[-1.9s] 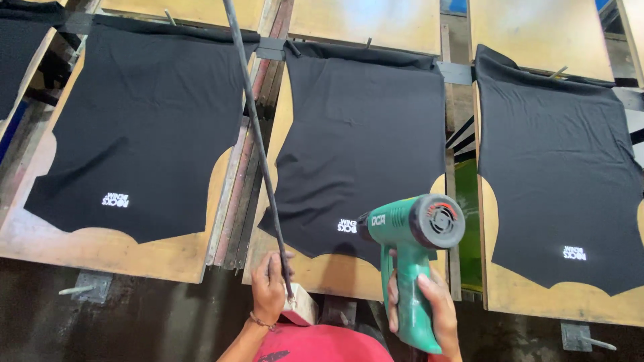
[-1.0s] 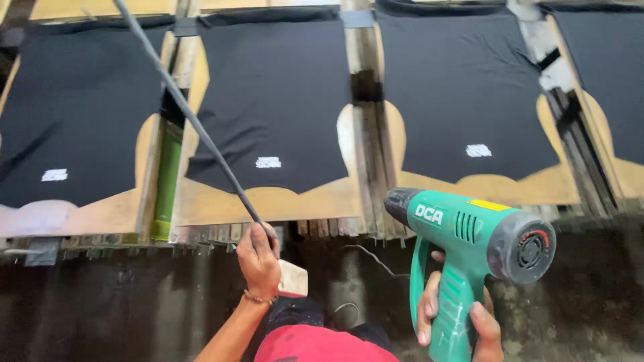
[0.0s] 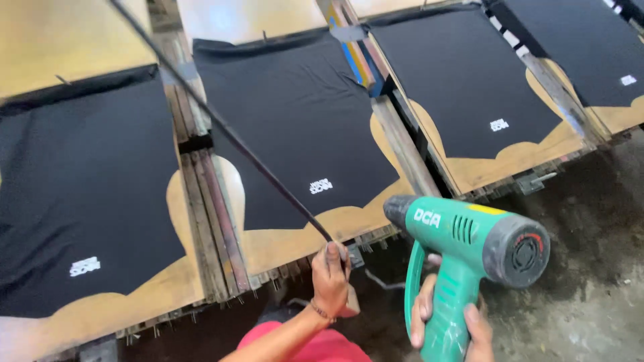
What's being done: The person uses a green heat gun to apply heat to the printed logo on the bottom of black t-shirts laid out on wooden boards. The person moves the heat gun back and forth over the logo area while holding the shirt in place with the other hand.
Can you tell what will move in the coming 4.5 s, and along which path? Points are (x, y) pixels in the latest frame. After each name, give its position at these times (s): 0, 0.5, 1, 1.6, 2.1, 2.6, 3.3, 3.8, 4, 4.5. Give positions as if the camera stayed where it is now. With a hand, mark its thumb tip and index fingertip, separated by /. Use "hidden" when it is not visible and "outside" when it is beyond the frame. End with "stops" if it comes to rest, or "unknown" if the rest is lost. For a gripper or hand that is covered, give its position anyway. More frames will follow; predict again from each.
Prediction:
green heat gun: (461, 251) (446, 162) (406, 145) (407, 113) (377, 128) (404, 106) (409, 108) (382, 133) (376, 135) (373, 133)
white power socket on black cable: (347, 300) (328, 277) (323, 260) (298, 254) stops
black t-shirt with white logo: (292, 133) (292, 133) (292, 133) (292, 133) (297, 123) (309, 105) (304, 106) (300, 103) (299, 101) (296, 97)
left hand: (330, 245)/(344, 263) (290, 242)/(309, 254) (299, 211)/(305, 214) (248, 210)/(241, 209) (252, 207)/(248, 213) (281, 176)/(285, 177) (253, 186)/(257, 184) (257, 193)/(252, 196) (282, 192)/(277, 188) (293, 195)/(289, 188)
right hand: (470, 305)/(432, 261) (470, 194)/(426, 180) (430, 160)/(391, 161) (434, 132)/(396, 132) (403, 138)/(368, 147) (431, 123)/(392, 124) (435, 125)/(399, 130) (406, 140)/(373, 152) (398, 140)/(367, 152) (391, 143)/(363, 152)

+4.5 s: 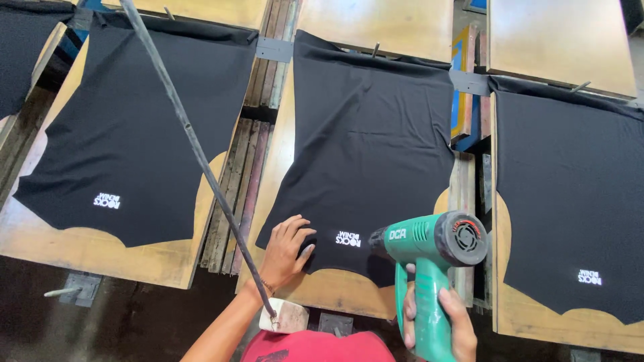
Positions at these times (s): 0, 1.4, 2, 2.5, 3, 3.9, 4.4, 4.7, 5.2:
green heat gun: (430, 257) (429, 256) (429, 258) (428, 257) (415, 253) (395, 251) (436, 258) (430, 257) (405, 252)
right hand: (445, 289)/(407, 268) (449, 287)/(406, 268) (447, 291)/(406, 270) (449, 289)/(405, 268) (440, 286)/(393, 270) (416, 284)/(376, 268) (450, 292)/(413, 272) (454, 292)/(406, 274) (424, 287)/(384, 268)

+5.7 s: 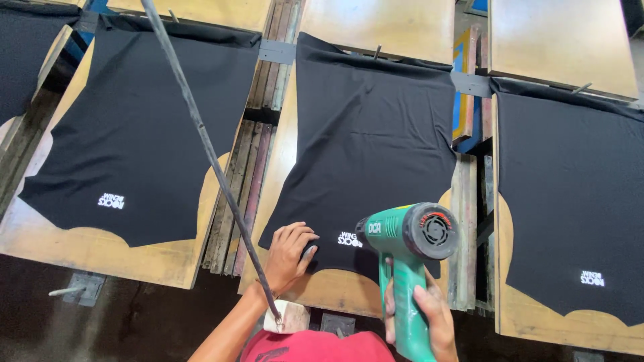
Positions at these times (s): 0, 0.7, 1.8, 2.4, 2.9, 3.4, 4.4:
green heat gun: (404, 249) (429, 258) (423, 266) (422, 277) outside outside outside
white power socket on black cable: (287, 318) (287, 318) (286, 319) (294, 328) outside outside outside
left hand: (315, 246)/(316, 239) (314, 245)/(316, 239) (260, 249)/(276, 250) (277, 280)/(296, 291) outside outside outside
right hand: (416, 286)/(387, 262) (446, 291)/(407, 275) (443, 301)/(403, 279) (426, 315)/(403, 285) outside outside outside

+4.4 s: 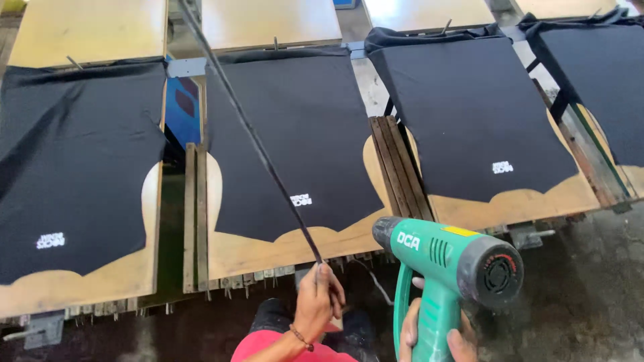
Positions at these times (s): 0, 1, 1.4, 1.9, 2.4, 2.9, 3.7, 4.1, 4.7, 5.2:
green heat gun: (443, 269) (390, 184) (360, 167) (344, 163) (357, 158) (342, 160) (359, 161) (363, 159) (374, 154) (350, 159)
white power socket on black cable: (332, 320) (275, 295) (262, 278) (256, 272) stops
black t-shirt with white logo: (292, 143) (292, 143) (292, 143) (292, 143) (293, 141) (290, 139) (288, 137) (293, 134) (290, 126) (289, 130)
left hand: (325, 266)/(335, 288) (258, 247)/(275, 259) (242, 235)/(270, 244) (251, 223)/(256, 227) (221, 217)/(212, 215) (216, 217)/(213, 219) (235, 209)/(237, 226) (247, 199)/(248, 201) (243, 189)/(248, 188) (232, 210)/(230, 221)
right hand: (455, 322)/(417, 281) (405, 216)/(371, 202) (378, 194)/(345, 188) (363, 185)/(331, 184) (371, 179)/(341, 176) (360, 182)/(330, 178) (375, 182)/(343, 179) (377, 182)/(347, 177) (392, 183)/(357, 171) (368, 181)/(336, 178)

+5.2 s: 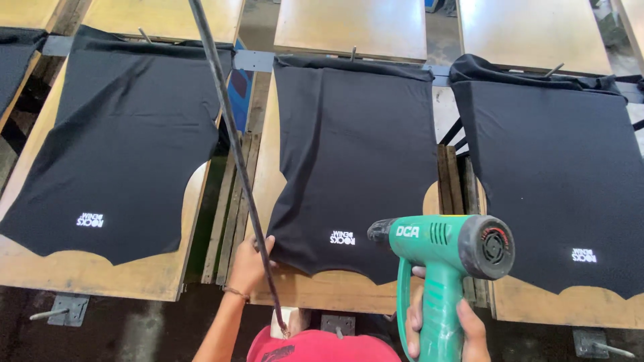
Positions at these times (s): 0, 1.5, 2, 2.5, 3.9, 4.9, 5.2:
green heat gun: (441, 257) (427, 252) (415, 246) (403, 246) (407, 246) (413, 247) (412, 247)
left hand: (273, 237)/(269, 249) (318, 254)/(319, 245) (310, 252)/(313, 245) stops
right hand: (463, 301)/(415, 272) (456, 289)/(407, 266) (442, 270)/(395, 260) (428, 268)/(384, 259) (422, 274)/(388, 257) (437, 276)/(394, 262) (433, 277)/(392, 262)

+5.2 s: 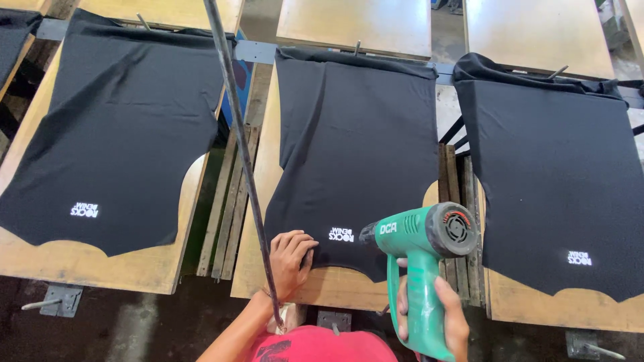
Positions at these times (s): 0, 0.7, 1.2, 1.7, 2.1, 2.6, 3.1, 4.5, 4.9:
green heat gun: (418, 247) (406, 244) (396, 241) (410, 243) (431, 250) (428, 250) (405, 244) (410, 249) (386, 238)
left hand: (311, 248)/(316, 245) (310, 247)/(316, 244) (307, 248)/(314, 243) (313, 252)/(313, 249) (316, 264)/(312, 258) (314, 264)/(309, 259) (313, 267)/(307, 262) (311, 263)/(306, 261) (308, 262)/(303, 262)
right hand: (438, 278)/(396, 261) (430, 273)/(385, 259) (414, 270)/(376, 256) (426, 274)/(392, 255) (455, 284)/(410, 267) (453, 282)/(408, 264) (432, 274)/(386, 262) (427, 280)/(391, 265) (409, 270)/(369, 256)

